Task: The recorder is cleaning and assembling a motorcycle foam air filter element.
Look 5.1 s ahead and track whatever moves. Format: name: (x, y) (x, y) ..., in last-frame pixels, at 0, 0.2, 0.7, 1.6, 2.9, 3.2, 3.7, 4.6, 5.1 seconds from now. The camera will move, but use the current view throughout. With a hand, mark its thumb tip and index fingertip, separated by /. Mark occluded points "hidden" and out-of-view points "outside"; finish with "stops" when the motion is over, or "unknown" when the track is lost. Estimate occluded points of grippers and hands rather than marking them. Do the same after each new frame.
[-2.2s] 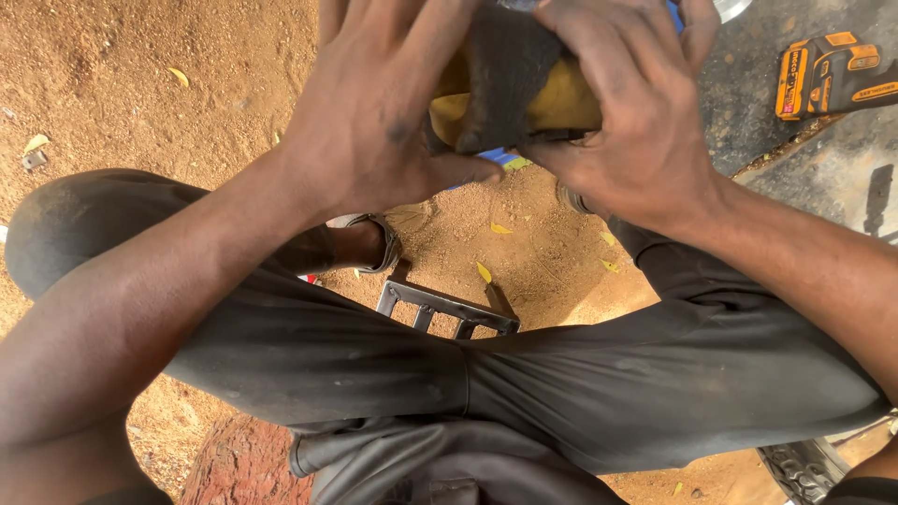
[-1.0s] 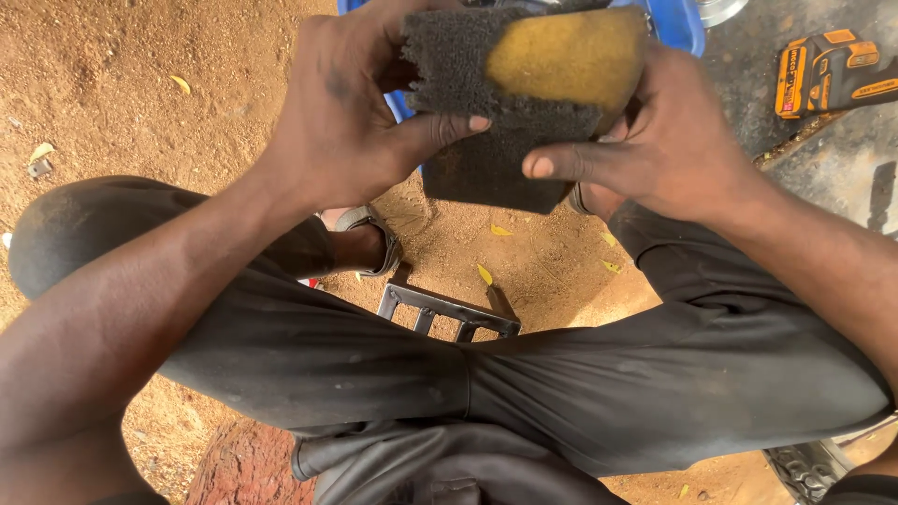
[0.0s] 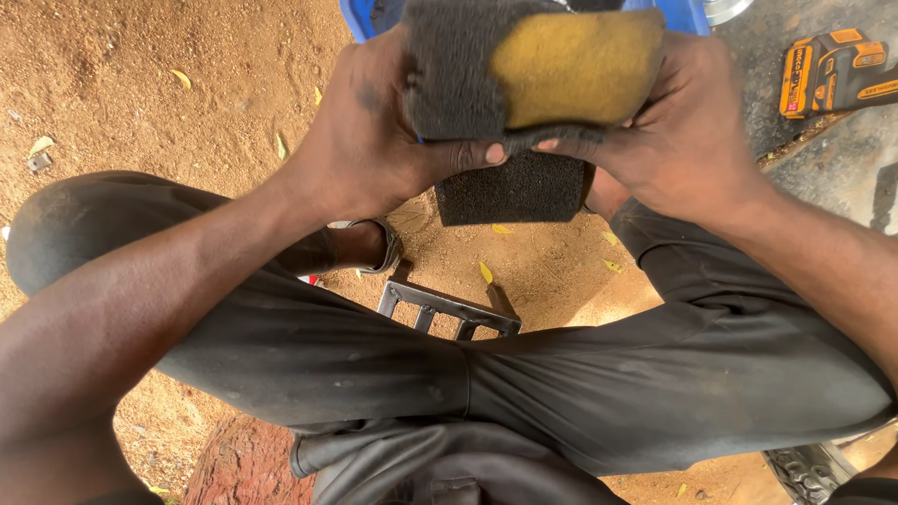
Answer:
black and yellow foam air filter element: (526, 105) (522, 117) (524, 91) (543, 77) (540, 81) (527, 74) (513, 62) (491, 58) (488, 56)
left hand: (500, 160)/(479, 59) (501, 165)/(495, 65) (509, 144)/outside (502, 155)/outside (518, 187)/outside (497, 151)/(472, 3) (474, 130)/outside (474, 142)/(419, 6) (448, 113)/(411, 18)
right hand: (541, 147)/(552, 103) (528, 142)/(531, 95) (546, 124)/(543, 70) (680, 33)/(564, 27) (695, 46)/outside (703, 56)/outside (607, 54)/(584, 26) (614, 51)/(601, 83) (618, 49)/(643, 93)

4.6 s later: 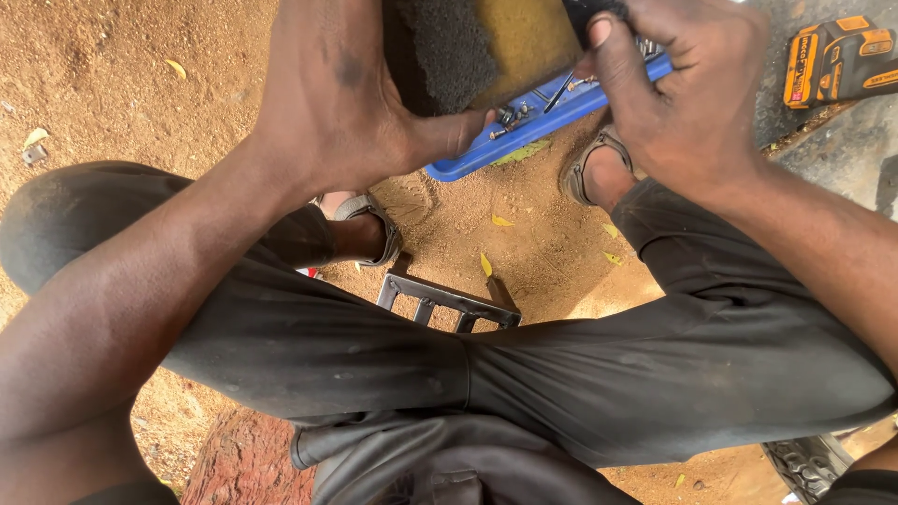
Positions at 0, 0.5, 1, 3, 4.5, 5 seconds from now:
black and yellow foam air filter element: (488, 39) (485, 37) (481, 37) (485, 55) (525, 49) (539, 56)
left hand: (472, 127)/outside (445, 98)/outside (436, 60)/(390, 43) (513, 112)/outside (469, 117)/(455, 23) (483, 118)/(456, 23)
right hand: (616, 31)/(602, 65) (619, 29)/(645, 76) (645, 27)/(647, 82) (492, 185)/(537, 146) (586, 61)/(583, 72) (588, 63)/(588, 54)

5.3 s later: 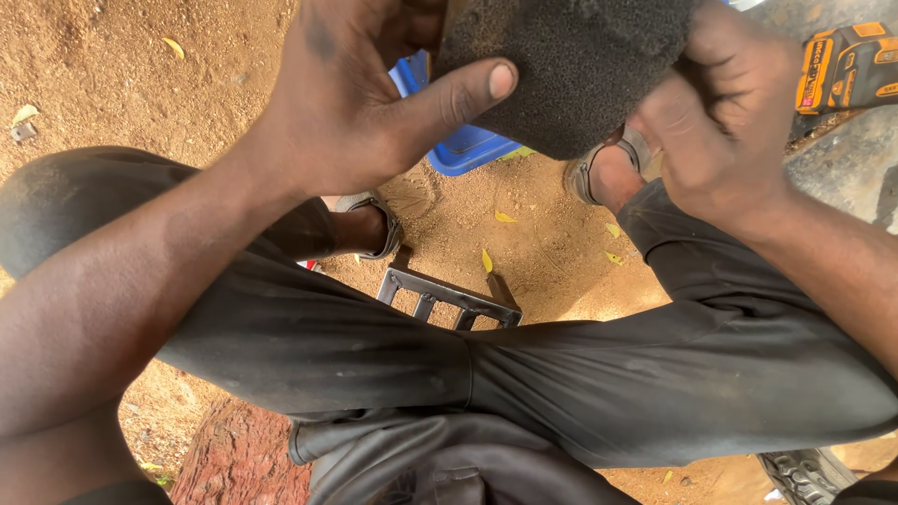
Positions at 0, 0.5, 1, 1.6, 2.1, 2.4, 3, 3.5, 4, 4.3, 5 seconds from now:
black and yellow foam air filter element: (568, 53) (568, 48) (582, 34) (592, 23) (595, 25) (590, 27) (581, 36) (575, 39) (558, 46) stops
left hand: (489, 84)/(456, 41) (495, 100)/(477, 42) (455, 84)/(484, 83) (483, 101)/(478, 67) (486, 107)/(485, 56) (491, 111)/(489, 51) (488, 115)/(482, 36) (485, 110)/(478, 32) (486, 111)/(475, 22) (486, 110)/(478, 14) (488, 120)/(482, 19)
right hand: (654, 64)/(636, 82) (663, 126)/(613, 68) (620, 101)/(590, 46) (611, 54)/(598, 45) (611, 63)/(605, 50) (590, 68)/(594, 43) (589, 79)/(585, 53) (596, 73)/(580, 58) (660, 28)/(578, 44) (664, 36)/(581, 48) (582, 93)/(585, 62)

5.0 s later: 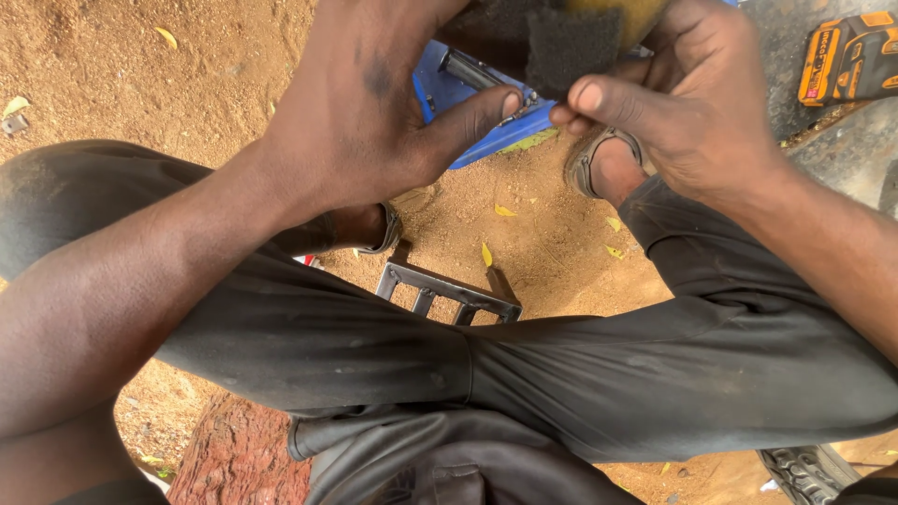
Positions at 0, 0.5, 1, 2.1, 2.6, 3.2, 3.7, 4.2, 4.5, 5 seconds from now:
black and yellow foam air filter element: (554, 31) (554, 28) (519, 36) (519, 37) (517, 38) (523, 37) (522, 38) (525, 36) stops
left hand: (486, 113)/(480, 7) (499, 108)/(478, 4) (494, 40)/outside (526, 100)/outside (531, 96)/outside (517, 89)/outside (511, 74)/(473, 11) (521, 79)/(470, 23) (512, 109)/(475, 12) (506, 121)/(472, 27)
right hand: (582, 85)/(585, 53) (581, 70)/(586, 51) (611, 44)/outside (591, 72)/(621, 41) (589, 74)/(614, 47) (590, 78)/(614, 56) (586, 81)/(613, 56) (580, 81)/(609, 69) (583, 81)/(612, 60) (584, 81)/(614, 72)

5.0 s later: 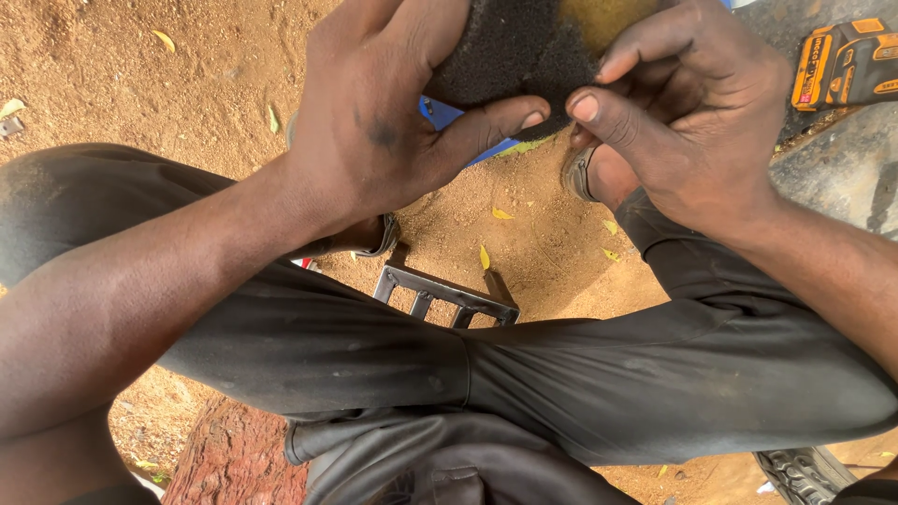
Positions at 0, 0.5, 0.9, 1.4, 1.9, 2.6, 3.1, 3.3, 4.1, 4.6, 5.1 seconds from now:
black and yellow foam air filter element: (533, 42) (533, 40) (535, 43) (504, 49) (518, 42) (515, 43) (496, 38) (500, 33) (485, 32) (535, 41) (537, 43)
left hand: (510, 126)/(478, 34) (519, 139)/(471, 56) (528, 168)/(485, 93) (530, 238)/(556, 117) (529, 239)/(568, 94) (528, 217)/(559, 76) (517, 158)/(557, 48) (521, 139)/(543, 46) (514, 125)/(521, 28) (501, 125)/(523, 14) (490, 104)/(473, 25)
right hand: (586, 87)/(616, 79) (588, 85)/(613, 79) (595, 68)/(638, 57) (586, 84)/(624, 72) (604, 45)/(628, 15) (618, 47)/(615, 65) (599, 64)/(603, 62) (611, 38)/(611, 36) (592, 34)/(607, 12) (675, 0)/outside (696, 19)/(666, 20)

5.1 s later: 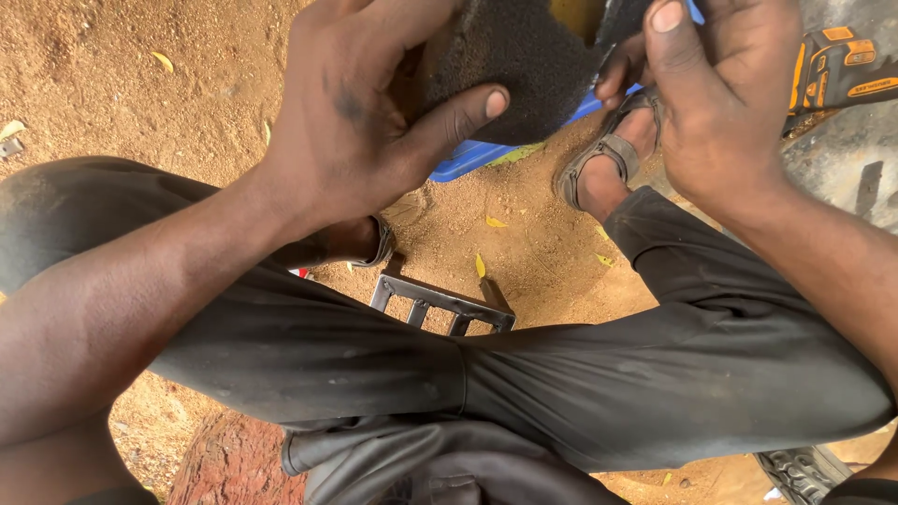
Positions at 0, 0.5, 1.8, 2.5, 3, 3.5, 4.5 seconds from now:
black and yellow foam air filter element: (519, 49) (527, 56) (447, 206) outside outside outside outside
left hand: (476, 109)/(455, 34) (471, 115)/(452, 46) (439, 263)/(457, 187) (475, 101)/outside (469, 43)/outside (481, 54)/outside (478, 61)/outside
right hand: (672, 22)/(644, 24) (647, 44)/(634, 23) (501, 253)/(494, 227) (559, 72)/(552, 31) (548, 20)/outside (612, 26)/outside (549, 21)/outside

